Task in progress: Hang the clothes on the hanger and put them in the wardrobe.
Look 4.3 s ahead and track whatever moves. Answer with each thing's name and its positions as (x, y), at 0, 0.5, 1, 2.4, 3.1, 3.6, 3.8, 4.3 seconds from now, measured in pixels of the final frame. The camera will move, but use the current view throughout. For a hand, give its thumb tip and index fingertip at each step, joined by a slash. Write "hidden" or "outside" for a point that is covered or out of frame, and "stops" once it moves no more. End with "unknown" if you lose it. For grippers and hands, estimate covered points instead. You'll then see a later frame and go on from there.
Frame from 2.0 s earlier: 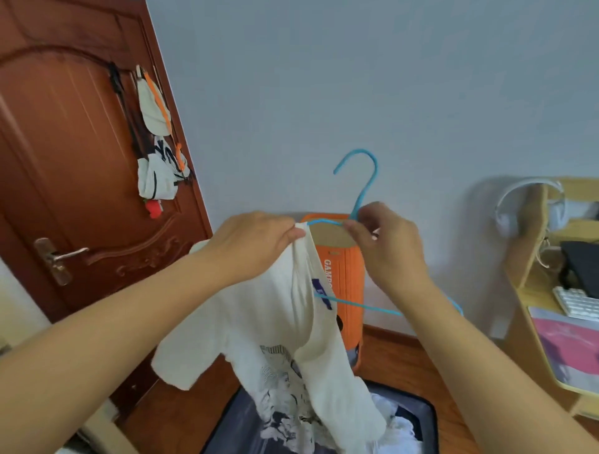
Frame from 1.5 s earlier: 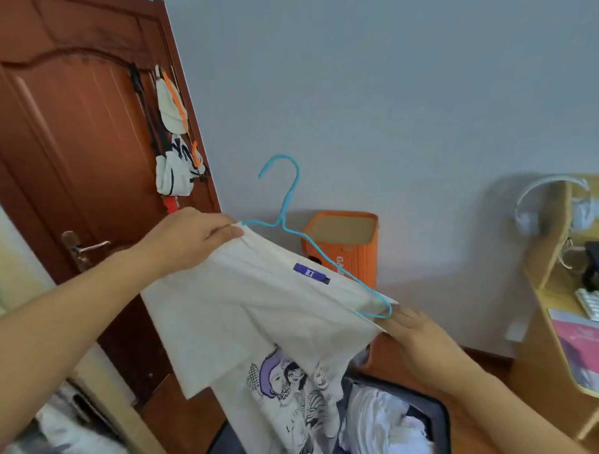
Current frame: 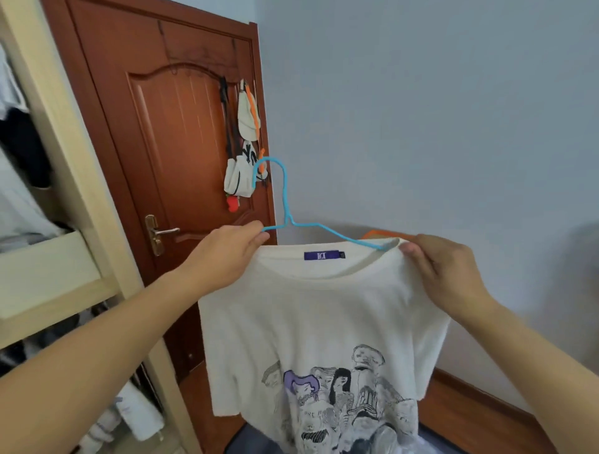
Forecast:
white T-shirt with cartoon print: (323, 351) (224, 321) (8, 239) outside outside stops
turquoise wire hanger: (290, 229) (147, 175) outside outside outside stops
left hand: (268, 233)/(251, 246) (116, 169)/(102, 190) outside unknown
right hand: (409, 240)/(401, 254) (217, 231)/(180, 223) outside outside outside outside outside outside

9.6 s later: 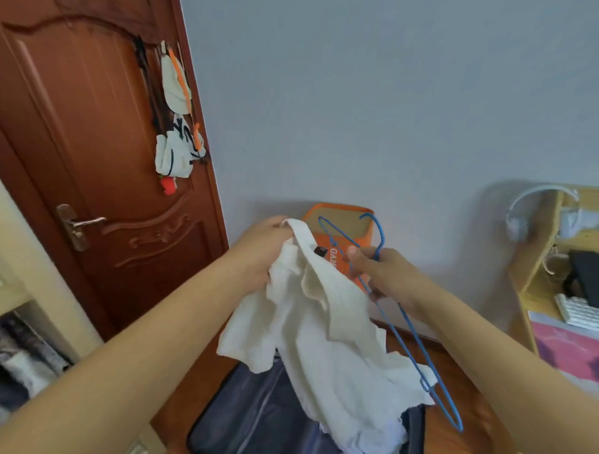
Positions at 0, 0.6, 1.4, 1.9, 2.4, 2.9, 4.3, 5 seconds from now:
blue wire hanger: (379, 286) (407, 269) (379, 287) (413, 209) (338, 193) (278, 203) (151, 169) outside
plain white T-shirt: (323, 337) (336, 339) (300, 334) (334, 305) (306, 294) (289, 303) (223, 305) outside
left hand: (295, 237)/(304, 239) (301, 254)/(322, 233) (308, 268)/(327, 246) (361, 180)/(347, 180) (298, 175)/(278, 184) (233, 187)/(217, 191) (128, 184)/(115, 197) outside
right hand: (346, 253)/(347, 274) (377, 250)/(375, 249) (365, 268)/(370, 289) (406, 180)/(409, 197) (435, 307)/(405, 282) (438, 269)/(421, 269) (237, 164)/(234, 166) outside

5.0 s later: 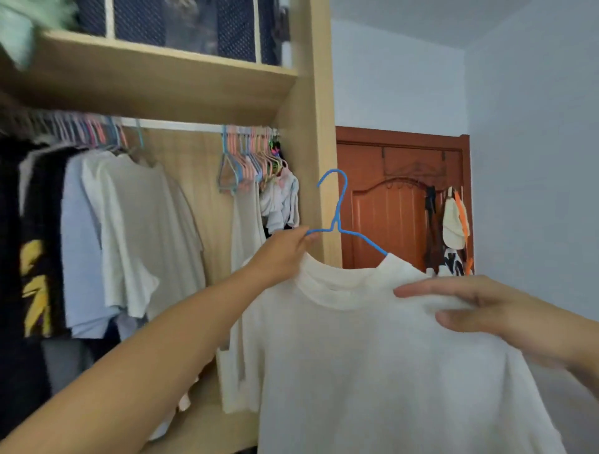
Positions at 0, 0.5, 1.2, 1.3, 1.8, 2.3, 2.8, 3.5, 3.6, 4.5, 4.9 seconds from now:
blue wire hanger: (337, 236) (220, 186) (135, 155) (115, 155) (92, 152) (92, 152) (92, 152) (92, 152) (92, 152) hidden hidden
plain white T-shirt: (370, 370) (255, 276) (172, 230) (165, 230) (152, 234) (152, 234) (152, 234) (152, 234) (152, 234) hidden hidden
mint green wire hanger: hidden hidden (190, 164) (190, 164) (190, 164) (188, 167) (187, 168) (170, 156) (169, 158) outside hidden
left hand: (312, 233)/(306, 248) (182, 222)/(172, 200) outside outside outside outside outside outside outside outside unknown
right hand: (433, 315)/(398, 292) (282, 216)/(243, 206) (157, 170)/(153, 176) (130, 168)/(130, 171) (211, 167)/(216, 159) (229, 169)/(230, 165) (218, 167)/(221, 157) (204, 163)/(207, 164) (202, 165)/(206, 166) unknown

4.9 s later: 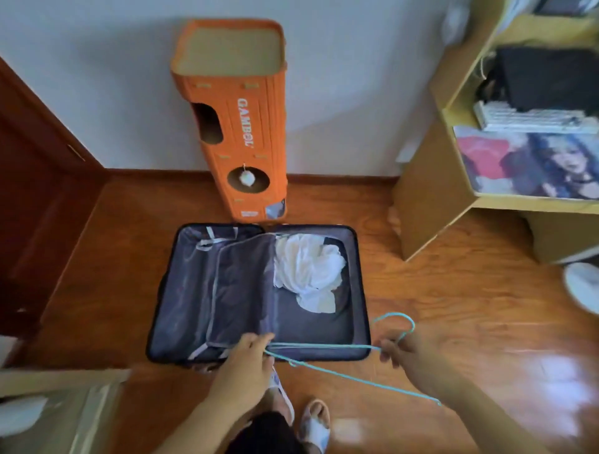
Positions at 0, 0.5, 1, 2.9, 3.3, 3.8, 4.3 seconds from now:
mint green wire hanger: (379, 360) (397, 286) (381, 276) (440, 154) (573, 142) outside (560, 133)
white T-shirt with small black logo: (307, 265) (307, 265) (299, 264) (331, 198) (343, 180) (339, 172) (334, 258)
left hand: (273, 354)/(276, 339) (297, 304)/(300, 304) (310, 271)/(308, 270) (333, 274)/(324, 232) outside/(167, 3) outside (281, 272)/(295, 287)
right hand: (385, 344)/(385, 362) (395, 273)/(390, 269) (380, 266)/(375, 264) (381, 6)/(357, 32) (501, 51)/(498, 45) (559, 26)/(551, 34) outside

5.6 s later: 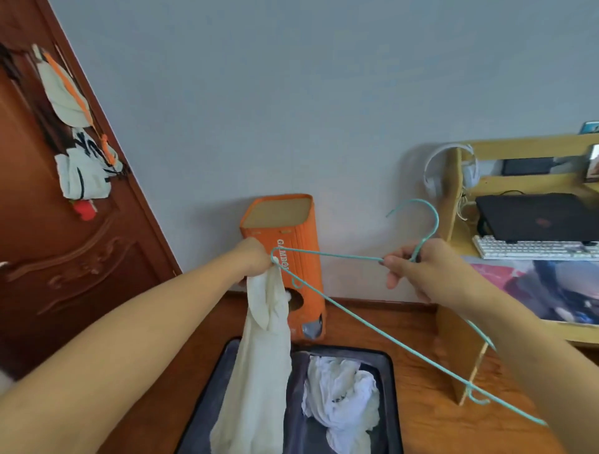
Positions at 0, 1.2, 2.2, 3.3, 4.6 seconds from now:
mint green wire hanger: (398, 286) (362, 236) (210, 179) (235, 218) (73, 253)
white T-shirt with small black logo: (257, 365) (299, 313) (221, 309) (271, 335) (144, 382)
left hand: (271, 263)/(266, 271) (327, 207)/(314, 207) (165, 163)/(154, 178) (195, 216)/(182, 226) (56, 257)/(63, 252)
right hand: (386, 256)/(388, 274) (341, 205)/(345, 212) (307, 307)/(307, 300) (310, 241)/(323, 245) (139, 241)/(173, 251)

